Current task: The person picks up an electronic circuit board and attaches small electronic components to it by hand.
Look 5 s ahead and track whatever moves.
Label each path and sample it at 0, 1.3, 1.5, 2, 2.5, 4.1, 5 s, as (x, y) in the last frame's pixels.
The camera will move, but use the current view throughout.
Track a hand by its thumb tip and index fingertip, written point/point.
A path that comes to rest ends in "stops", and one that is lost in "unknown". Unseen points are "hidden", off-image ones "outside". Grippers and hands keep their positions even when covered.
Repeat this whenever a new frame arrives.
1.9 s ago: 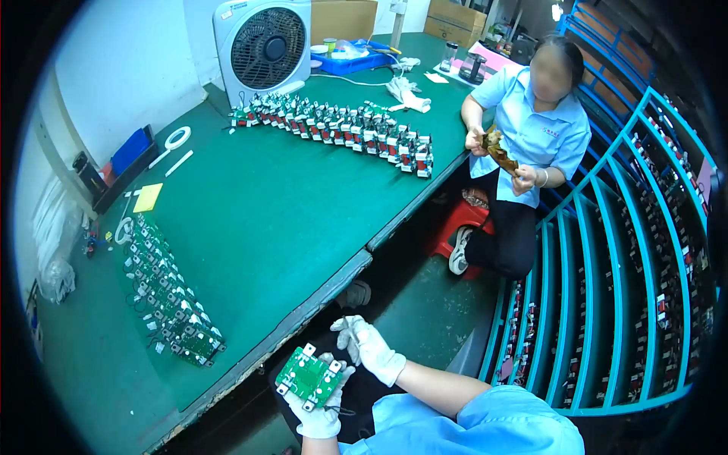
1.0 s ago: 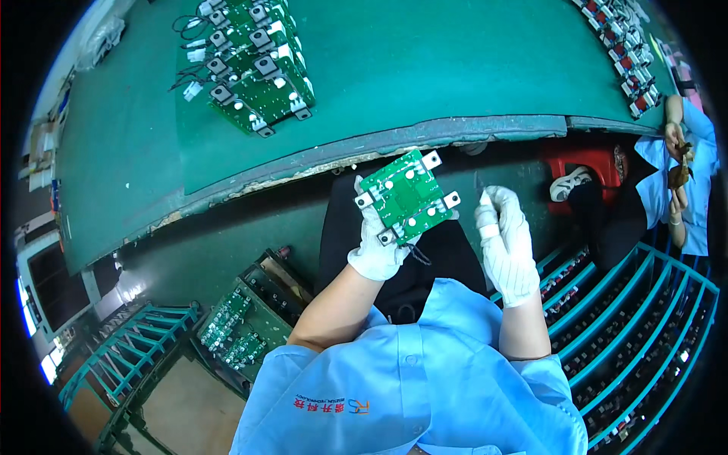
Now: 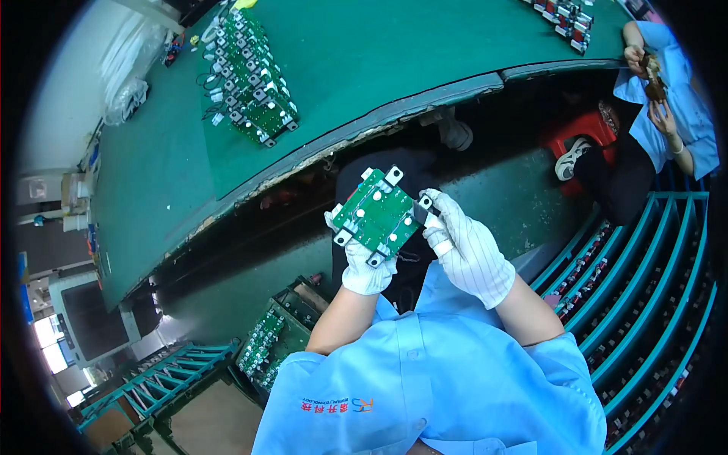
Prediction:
green circuit board with metal tabs: (379, 215) (411, 211) (419, 212) (414, 213) (422, 212) (414, 212) (420, 211)
blade with white taped handle: (431, 221) (477, 199) (487, 200) (491, 196) (490, 189) (482, 184) (478, 192)
left hand: (325, 211)/(366, 180) (363, 199)/(400, 181) (376, 198)/(423, 191) (371, 194)/(411, 179) (382, 194)/(421, 176) (373, 191)/(416, 176) (372, 188)/(428, 173)
right hand: (431, 231)/(438, 194) (478, 213)/(480, 190) (485, 213)/(491, 191) (476, 201)/(491, 179) (477, 198)/(490, 180) (475, 189)/(480, 170) (479, 198)/(483, 165)

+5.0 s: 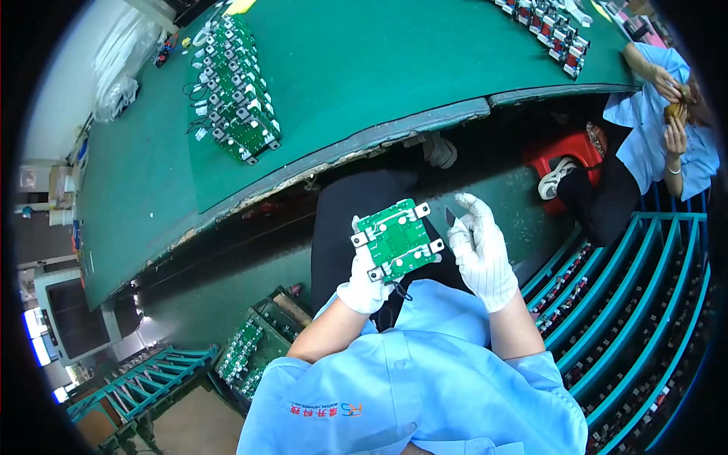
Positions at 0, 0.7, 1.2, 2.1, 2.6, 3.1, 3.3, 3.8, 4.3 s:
green circuit board with metal tabs: (397, 240) (416, 250) (419, 250) (419, 255) (414, 257) (411, 261) (409, 256) (423, 268) (440, 228)
blade with white taped handle: (455, 225) (445, 241) (475, 229) (475, 225) (451, 253) (451, 248) (445, 253) (465, 240) (471, 251)
left hand: (350, 216)/(406, 203) (377, 228)/(416, 227) (383, 219)/(432, 225) (383, 218)/(434, 227) (377, 222)/(429, 226) (377, 226)/(421, 230) (376, 225)/(421, 230) (394, 227)/(432, 241) (430, 250)/(440, 229)
right hand: (455, 231)/(462, 198) (449, 247)/(449, 218) (476, 232)/(477, 213) (476, 229)/(481, 209) (457, 255)/(462, 226) (456, 256)/(457, 232) (453, 259)/(454, 234) (448, 244)/(443, 235) (476, 228)/(464, 226)

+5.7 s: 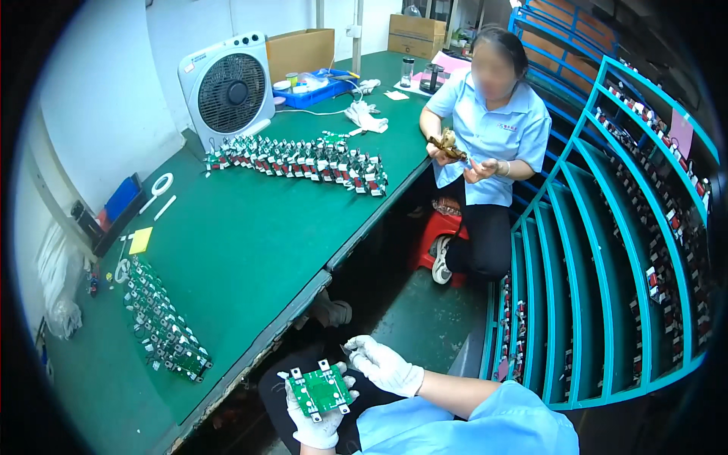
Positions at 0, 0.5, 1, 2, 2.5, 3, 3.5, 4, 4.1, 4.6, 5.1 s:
green circuit board with metal tabs: (320, 391) (326, 385) (336, 397) (343, 394) (347, 389) (350, 392) (359, 396) (366, 399) (366, 399) (342, 387) (336, 389)
blade with white taped handle: (348, 353) (359, 352) (355, 378) (358, 372) (368, 363) (362, 320) (346, 323) (361, 380) (363, 381) (379, 341) (386, 349)
left hand: (285, 381)/(329, 365) (287, 376)/(331, 358) (290, 390)/(326, 375) (299, 387)/(339, 371) (305, 380)/(350, 368) (314, 378)/(355, 366) (319, 379)/(367, 369) (330, 381)/(367, 371) (332, 380)/(371, 371) (307, 379)/(352, 362) (297, 385)/(344, 364)
right hand: (355, 359)/(350, 346) (364, 356)/(354, 336) (361, 378)/(347, 359) (368, 373)/(355, 358) (373, 360)/(362, 343) (355, 333)/(362, 316) (337, 339)/(342, 315) (371, 374)/(351, 359) (371, 374)/(353, 362) (379, 343)/(373, 335) (385, 349)/(379, 348)

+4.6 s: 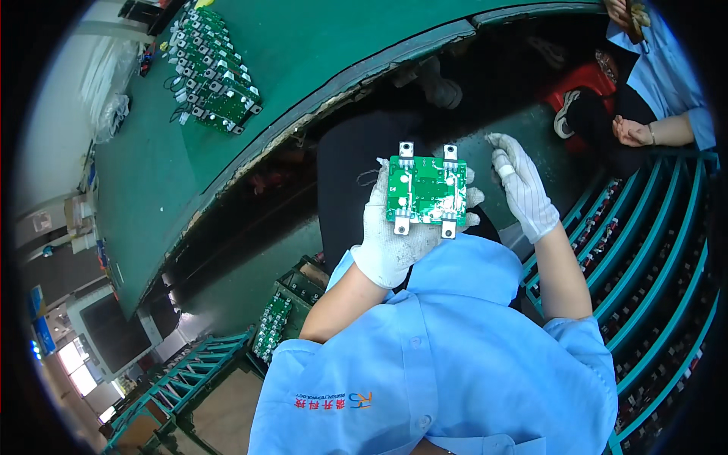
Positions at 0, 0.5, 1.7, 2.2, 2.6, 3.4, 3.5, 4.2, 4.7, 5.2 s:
green circuit board with metal tabs: (427, 190) (417, 194) (400, 202) (267, 171) (230, 129) (225, 121) (229, 115) (222, 99) stops
blade with white taped handle: (496, 152) (497, 168) (460, 171) (336, 111) (269, 88) (261, 100) (264, 99) (358, 100) (581, 215) hidden
left hand: (383, 159)/(456, 161) (365, 164)/(445, 158) (366, 183)/(400, 155) (274, 170)/(260, 141) (238, 137)/(221, 128) (255, 120)/(225, 117) (259, 119)/(229, 116) (242, 105)/(218, 102) (254, 69)/(266, 55) (240, 70)/(248, 56)
right hand: (496, 155)/(491, 141) (498, 167)/(488, 161) (448, 179)/(436, 168) (309, 135)/(301, 123) (260, 100)/(270, 95) (260, 108)/(260, 88) (260, 107)/(263, 90) (345, 98)/(355, 78) (578, 224)/(577, 215) unknown

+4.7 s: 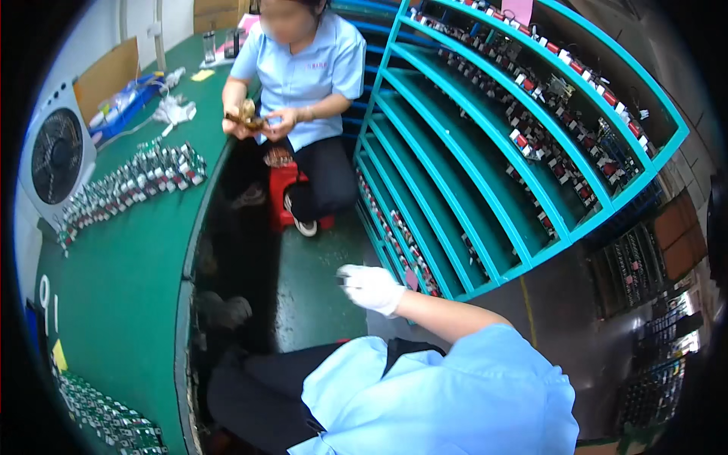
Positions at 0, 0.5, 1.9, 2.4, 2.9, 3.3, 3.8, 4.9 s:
blade with white taped handle: (344, 280) (487, 136) hidden hidden hidden (359, 202) (276, 371) hidden
green circuit board with red capacitors: (524, 143) (524, 143) (524, 143) (508, 144) (509, 140) (324, 242) (275, 399) (285, 402)
left hand: (141, 418)/(135, 404) (135, 424)/(128, 411) outside/(140, 452) outside outside outside/(201, 449) (284, 428)/(242, 425) (282, 428)/(242, 423)
right hand: (348, 286)/(343, 282) (497, 141)/(501, 140) (545, 145)/(550, 145) (518, 145)/(523, 147) (515, 138)/(521, 143) (345, 215)/(363, 219) (270, 388)/(280, 380) (296, 402)/(286, 383)

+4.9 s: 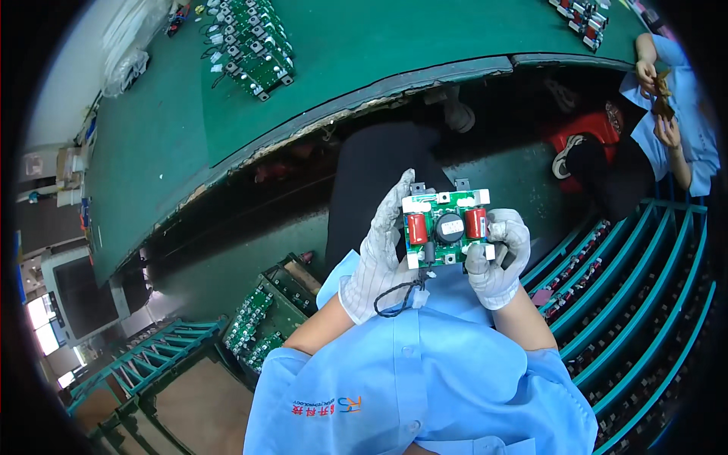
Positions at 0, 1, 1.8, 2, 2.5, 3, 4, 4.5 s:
blade with white taped handle: hidden hidden (509, 236) (495, 234) (492, 227) (487, 222) (478, 229) (478, 220)
green circuit board with red capacitors: (447, 227) (455, 240) (443, 243) (427, 255) (436, 248) (434, 240) (438, 231) (432, 236)
left hand: (426, 242)/(408, 184) (427, 278)/(410, 195) (428, 261)/(424, 224) (362, 219)/(408, 226) (380, 216)/(423, 220) (410, 250)/(411, 228) (388, 200)/(430, 223) (393, 218)/(420, 224)
right hand: (462, 246)/(490, 230) (508, 277)/(521, 215) (510, 228)/(476, 208) (477, 226)/(458, 231) (483, 218)/(462, 223) (483, 216)/(456, 214) (481, 214)/(453, 202) (475, 212)/(448, 208)

